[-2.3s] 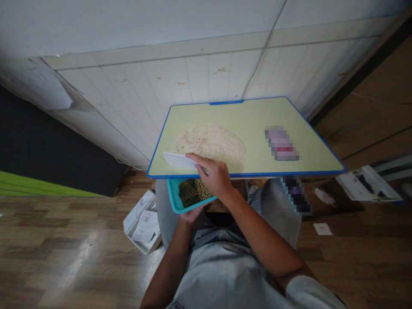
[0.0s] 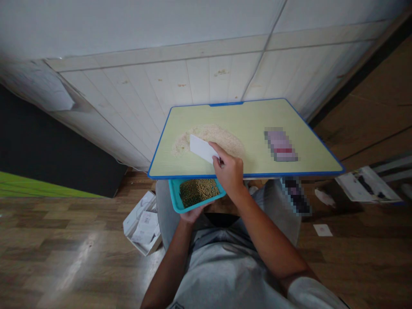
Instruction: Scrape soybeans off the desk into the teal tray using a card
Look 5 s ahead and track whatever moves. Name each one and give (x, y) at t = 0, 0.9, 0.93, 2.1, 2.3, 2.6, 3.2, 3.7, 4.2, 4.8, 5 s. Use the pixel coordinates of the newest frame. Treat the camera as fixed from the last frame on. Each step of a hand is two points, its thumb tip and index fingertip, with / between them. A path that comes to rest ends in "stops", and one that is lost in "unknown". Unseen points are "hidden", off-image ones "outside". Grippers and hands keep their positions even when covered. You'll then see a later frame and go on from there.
white card: (203, 149) (201, 146) (201, 146) (198, 136) (197, 139) (198, 137) (209, 119) (215, 124) (210, 128) (220, 127) (222, 129)
right hand: (216, 157)/(207, 143) (215, 154)/(205, 139) (215, 154)/(205, 138) (212, 143)/(203, 126) (210, 146)/(202, 129) (212, 144)/(202, 127) (224, 121)/(214, 109) (227, 121)/(219, 116) (224, 126)/(214, 118) (232, 125)/(223, 116) (234, 127)/(225, 116)

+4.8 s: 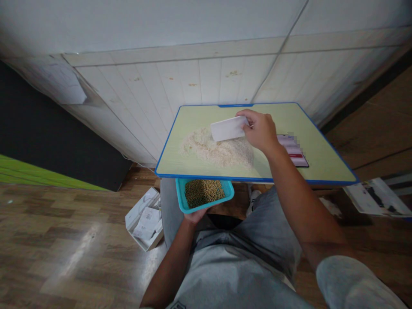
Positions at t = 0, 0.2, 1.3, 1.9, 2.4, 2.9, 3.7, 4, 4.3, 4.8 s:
white card: (229, 129) (231, 130) (226, 137) (227, 138) (220, 140) stops
right hand: (242, 127)/(233, 118) (244, 129)/(235, 118) (236, 137)/(228, 121) (240, 139)/(230, 123) (233, 142)/(222, 125) stops

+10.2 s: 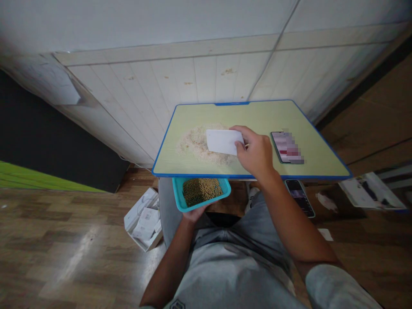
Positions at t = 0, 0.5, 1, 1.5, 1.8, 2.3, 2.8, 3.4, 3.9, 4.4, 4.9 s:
white card: (225, 142) (225, 146) (226, 153) (218, 158) (216, 164) (208, 164) (211, 152) (211, 147) (220, 140) (221, 129) (210, 138)
right hand: (237, 144)/(228, 130) (235, 148)/(229, 133) (238, 155)/(229, 141) (233, 160)/(222, 149) (231, 162)/(220, 153) (223, 165)/(212, 154) (223, 157)/(215, 144) (221, 153)/(215, 138) (230, 148)/(225, 133) (230, 135)/(226, 121) (223, 139)/(213, 129)

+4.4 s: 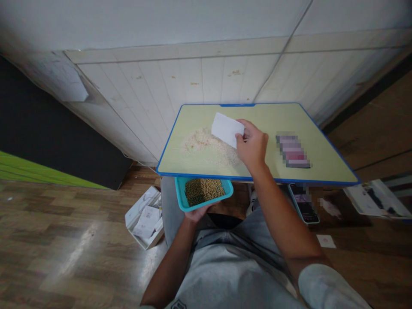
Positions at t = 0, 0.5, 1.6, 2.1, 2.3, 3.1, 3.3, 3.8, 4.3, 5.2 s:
white card: (227, 130) (216, 138) (217, 143) (215, 137) (215, 143) (210, 142) (213, 147) (215, 142) (219, 152) (225, 153)
right hand: (236, 136)/(232, 122) (230, 141)/(220, 129) (234, 142)/(221, 134) (230, 138)/(218, 129) (231, 142)/(218, 134) (225, 141)/(213, 134) (229, 145)/(217, 138) (231, 142)/(219, 134) (234, 154)/(223, 144) (237, 156)/(231, 146)

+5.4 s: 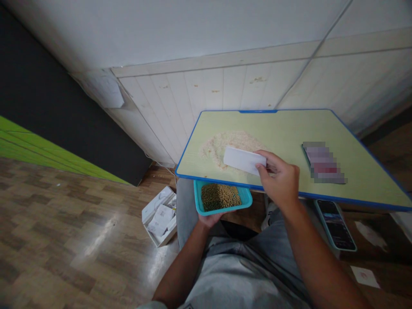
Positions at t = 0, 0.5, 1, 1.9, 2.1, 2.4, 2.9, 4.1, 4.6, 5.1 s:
white card: (244, 160) (238, 166) (239, 169) (239, 171) (247, 169) (255, 163) (248, 168) (224, 168) (234, 169) (252, 164)
right hand: (257, 165)/(251, 153) (252, 169)/(245, 159) (253, 172)/(246, 162) (253, 176)/(245, 164) (260, 174)/(256, 162) (267, 169)/(265, 156) (261, 173)/(257, 162) (240, 172)/(229, 163) (249, 175)/(241, 162) (264, 169)/(261, 157)

